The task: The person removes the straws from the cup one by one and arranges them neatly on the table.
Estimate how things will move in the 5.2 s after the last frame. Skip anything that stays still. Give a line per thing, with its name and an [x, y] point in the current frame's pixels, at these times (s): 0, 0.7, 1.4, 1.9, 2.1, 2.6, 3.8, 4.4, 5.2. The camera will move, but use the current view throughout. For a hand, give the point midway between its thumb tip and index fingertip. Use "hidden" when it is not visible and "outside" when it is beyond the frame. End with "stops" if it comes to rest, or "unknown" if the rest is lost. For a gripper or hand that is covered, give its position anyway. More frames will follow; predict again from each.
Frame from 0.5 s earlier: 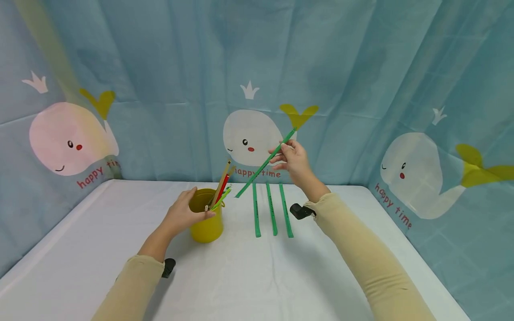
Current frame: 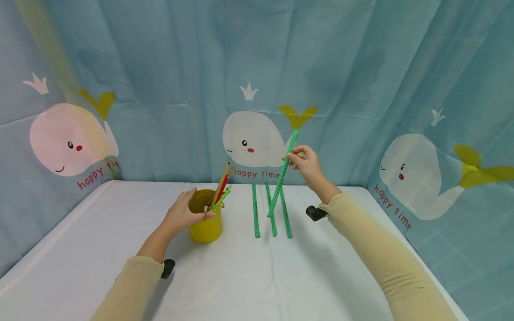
green paper-wrapped straw: [284, 173] [296, 187] [302, 197] [301, 206] [300, 209] [300, 211] [301, 210] [302, 210] [299, 206]
right hand: [285, 153] [290, 170] [293, 183] [292, 192] [290, 196] [291, 199] [292, 206] [292, 205] [293, 201]

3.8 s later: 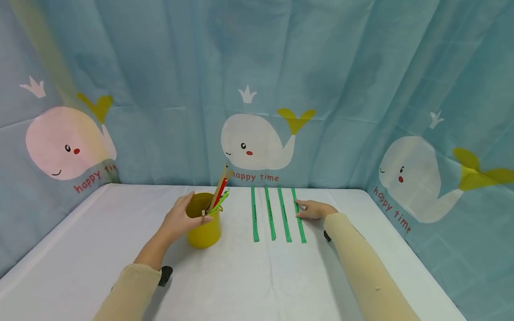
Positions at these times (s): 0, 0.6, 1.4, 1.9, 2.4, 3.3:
right hand: [291, 209] [291, 208] [292, 204] [272, 193] [248, 186] [215, 195]

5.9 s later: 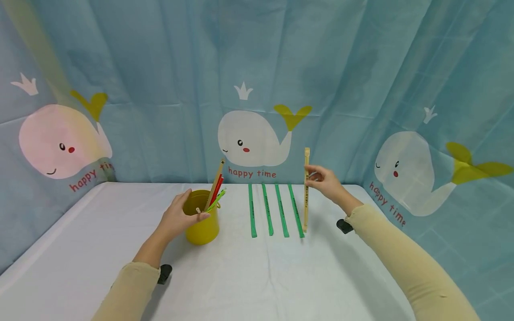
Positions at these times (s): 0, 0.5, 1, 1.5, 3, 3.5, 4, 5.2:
tan paper-wrapped straw: [306, 189] [311, 206] [307, 212] [307, 215] [307, 210] [304, 207] stops
right hand: [299, 175] [302, 191] [299, 200] [300, 204] [300, 206] [301, 203] [294, 192] [225, 171]

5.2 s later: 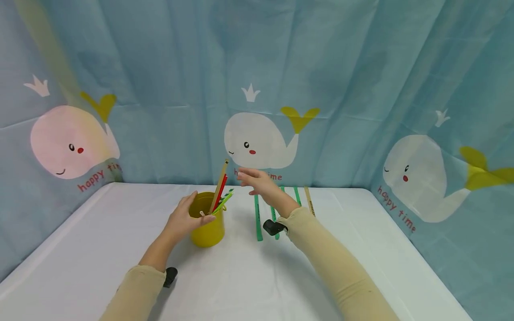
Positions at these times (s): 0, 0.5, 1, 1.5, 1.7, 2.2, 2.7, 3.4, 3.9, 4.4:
tan paper-wrapped straw: [218, 187] [219, 187] [221, 183] [241, 169] [251, 166] [284, 165] [292, 191] [291, 219] [309, 215] [325, 207]
right hand: [232, 173] [213, 173] [217, 167] [248, 146] [265, 141] [294, 140] [291, 165] [282, 194] [297, 193] [315, 188]

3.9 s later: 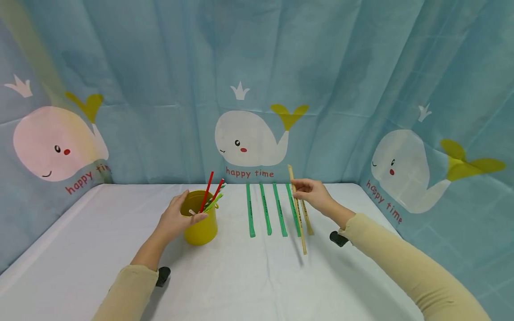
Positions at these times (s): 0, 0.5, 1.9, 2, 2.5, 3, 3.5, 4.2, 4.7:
tan paper-wrapped straw: [298, 210] [314, 201] [319, 211] stops
right hand: [288, 189] [305, 184] [311, 200] [312, 201] [312, 207] [312, 204] [314, 202] [286, 191] [252, 193]

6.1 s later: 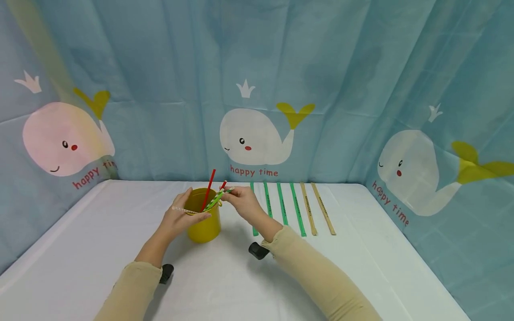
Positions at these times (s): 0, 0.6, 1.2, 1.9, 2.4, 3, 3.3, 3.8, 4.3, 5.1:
green and white striped straw: [217, 198] [233, 191] [267, 193] [276, 222] [273, 247] [265, 266] [264, 273] [265, 280] [265, 280] [260, 281]
right hand: [214, 197] [238, 182] [272, 176] [270, 202] [265, 225] [255, 246] [253, 255] [252, 262] [257, 270] [253, 267]

